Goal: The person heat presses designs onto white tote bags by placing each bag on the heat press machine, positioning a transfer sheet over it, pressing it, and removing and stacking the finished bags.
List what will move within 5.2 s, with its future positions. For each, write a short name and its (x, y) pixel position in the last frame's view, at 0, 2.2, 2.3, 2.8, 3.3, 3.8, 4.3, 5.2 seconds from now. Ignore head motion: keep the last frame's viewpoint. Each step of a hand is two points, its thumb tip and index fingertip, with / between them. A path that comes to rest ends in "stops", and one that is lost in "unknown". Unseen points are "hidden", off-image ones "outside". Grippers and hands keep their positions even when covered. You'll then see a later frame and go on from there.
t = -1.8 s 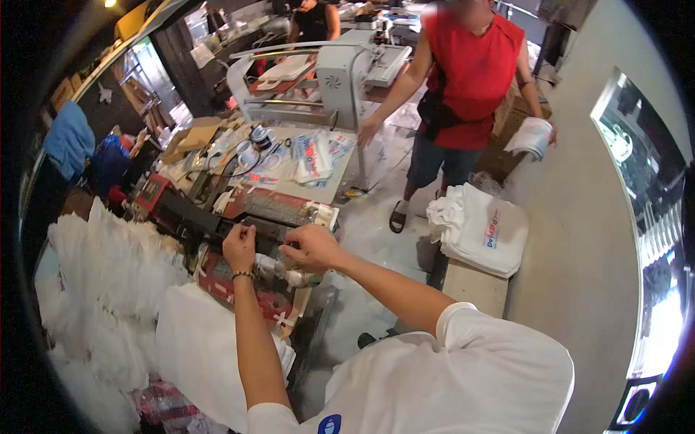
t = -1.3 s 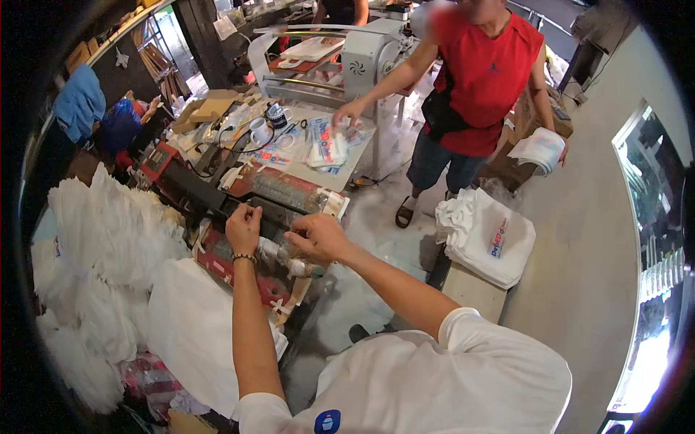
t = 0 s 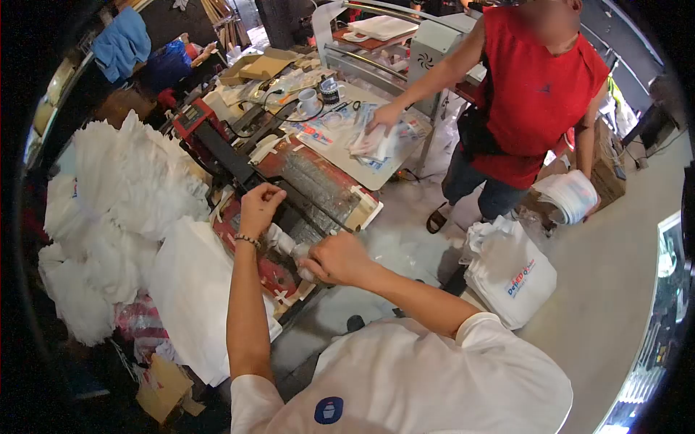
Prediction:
heat press upper platen with handle: (291, 217) (191, 146) (198, 134) stops
white printed tote bag: hidden (251, 176) (251, 176) (294, 213) (292, 209) stops
clear transfer backing film: hidden (287, 200) (288, 201) (283, 204) (290, 202) (298, 199) (294, 195) (310, 190)
left hand: (283, 191)/(277, 192) (260, 223)/(243, 218) (261, 225)/(245, 220) (251, 221)/(247, 222) (304, 221)/(302, 221) (319, 217)/(317, 213) (302, 211)/(303, 204) (336, 194)/(339, 193)
right hand: (306, 261)/(325, 260) (166, 66)/(166, 49) (256, 109)/(253, 101) (365, 205)/(368, 195) (362, 197)/(362, 186) (359, 190)/(359, 182) stops

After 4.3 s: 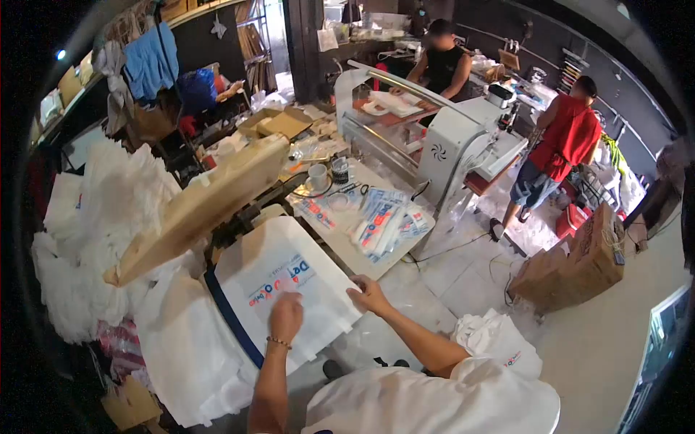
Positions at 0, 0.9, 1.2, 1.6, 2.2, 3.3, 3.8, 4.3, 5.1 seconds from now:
white printed tote bag: (285, 291) (286, 287) (287, 288) (292, 295) (535, 304) (497, 362) (506, 340) stops
clear transfer backing film: (289, 282) (305, 282) (353, 318) hidden hidden hidden hidden hidden hidden
thin bunch of logo transfer sheets: hidden hidden hidden hidden hidden (372, 219) (372, 219) (379, 219) (372, 192)
left hand: (295, 301)/(297, 295) (329, 292)/(332, 292) (373, 352)/(373, 354) (381, 364)/(382, 359) (373, 371)/(374, 366) (412, 364)/(408, 359) (405, 277)/(402, 269) (375, 223)/(362, 214) (363, 184)/(361, 180)
right hand: (349, 288)/(352, 278) (348, 285)/(349, 278) (352, 260)/(348, 271) (321, 268)/(312, 251) (526, 340)/(538, 333) (472, 380)/(483, 386) (493, 356)/(506, 355) (452, 319)/(453, 316) (401, 226)/(399, 225)

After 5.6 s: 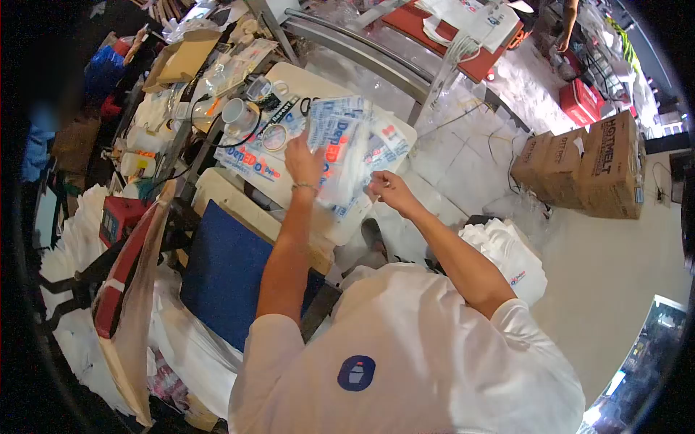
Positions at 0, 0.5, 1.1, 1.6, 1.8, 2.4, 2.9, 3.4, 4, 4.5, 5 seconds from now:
thick stack of logo transfer sheets: (342, 168) (348, 178) (347, 175) (349, 176) (352, 177) (346, 162) (398, 157) (450, 151) (488, 148) (517, 153) (591, 172)
thin bunch of logo transfer sheets: (335, 141) (337, 137) (320, 131) (334, 134) (335, 130) (335, 120) (331, 130) (337, 147) stops
left hand: (326, 146)/(311, 132) (323, 136)/(316, 122) (304, 134)/(297, 116) (366, 152)/(351, 126) (361, 154)/(349, 123) (313, 139)/(314, 112) (339, 157)/(345, 126) (444, 150)/(441, 132) (456, 130)/(450, 124) (491, 92)/(490, 81) (558, 118)/(552, 97)
right hand: (369, 184)/(371, 174) (379, 163)/(389, 146) (372, 158)/(384, 143) (375, 153)/(377, 147) (355, 161)/(347, 151) (374, 148)/(382, 135) (435, 142)/(434, 127) (510, 119)/(510, 100) (492, 157)/(495, 138) (532, 159)/(538, 146) (593, 181)/(598, 174)

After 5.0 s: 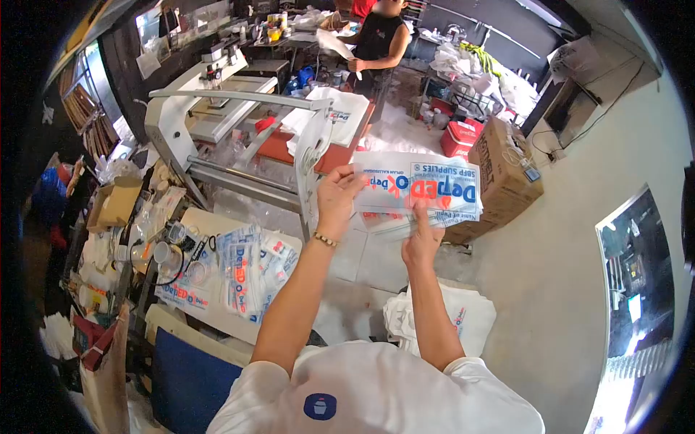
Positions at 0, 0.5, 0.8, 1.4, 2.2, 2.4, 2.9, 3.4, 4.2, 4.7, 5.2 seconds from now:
thick stack of logo transfer sheets: (415, 195) (441, 193) (443, 193) (425, 199) (331, 243) (313, 249) (311, 246) (306, 261) (296, 275) (250, 281) (245, 281)
thin bunch of logo transfer sheets: (240, 269) (240, 269) (240, 269) (240, 269) (240, 269) (234, 259) (239, 255) (242, 261) (243, 256) (236, 255) (239, 274)
left hand: (365, 176)/(358, 164) (384, 171)/(375, 160) (383, 167)/(374, 151) (365, 192)/(360, 168) (282, 245)/(268, 232) (262, 267)/(238, 258) (268, 278)/(243, 257) (232, 261)/(228, 244) (236, 262)/(234, 248) (218, 261)/(217, 244) (264, 305)/(243, 283)
right hand: (419, 201)/(429, 192) (439, 207)/(450, 197) (438, 205)/(450, 196) (424, 207)/(433, 197) (344, 239)/(345, 229) (330, 244)/(329, 234) (321, 249)/(317, 238) (315, 260)/(312, 251) (304, 272)/(303, 264) (259, 265)/(267, 259) (307, 296)/(308, 296)

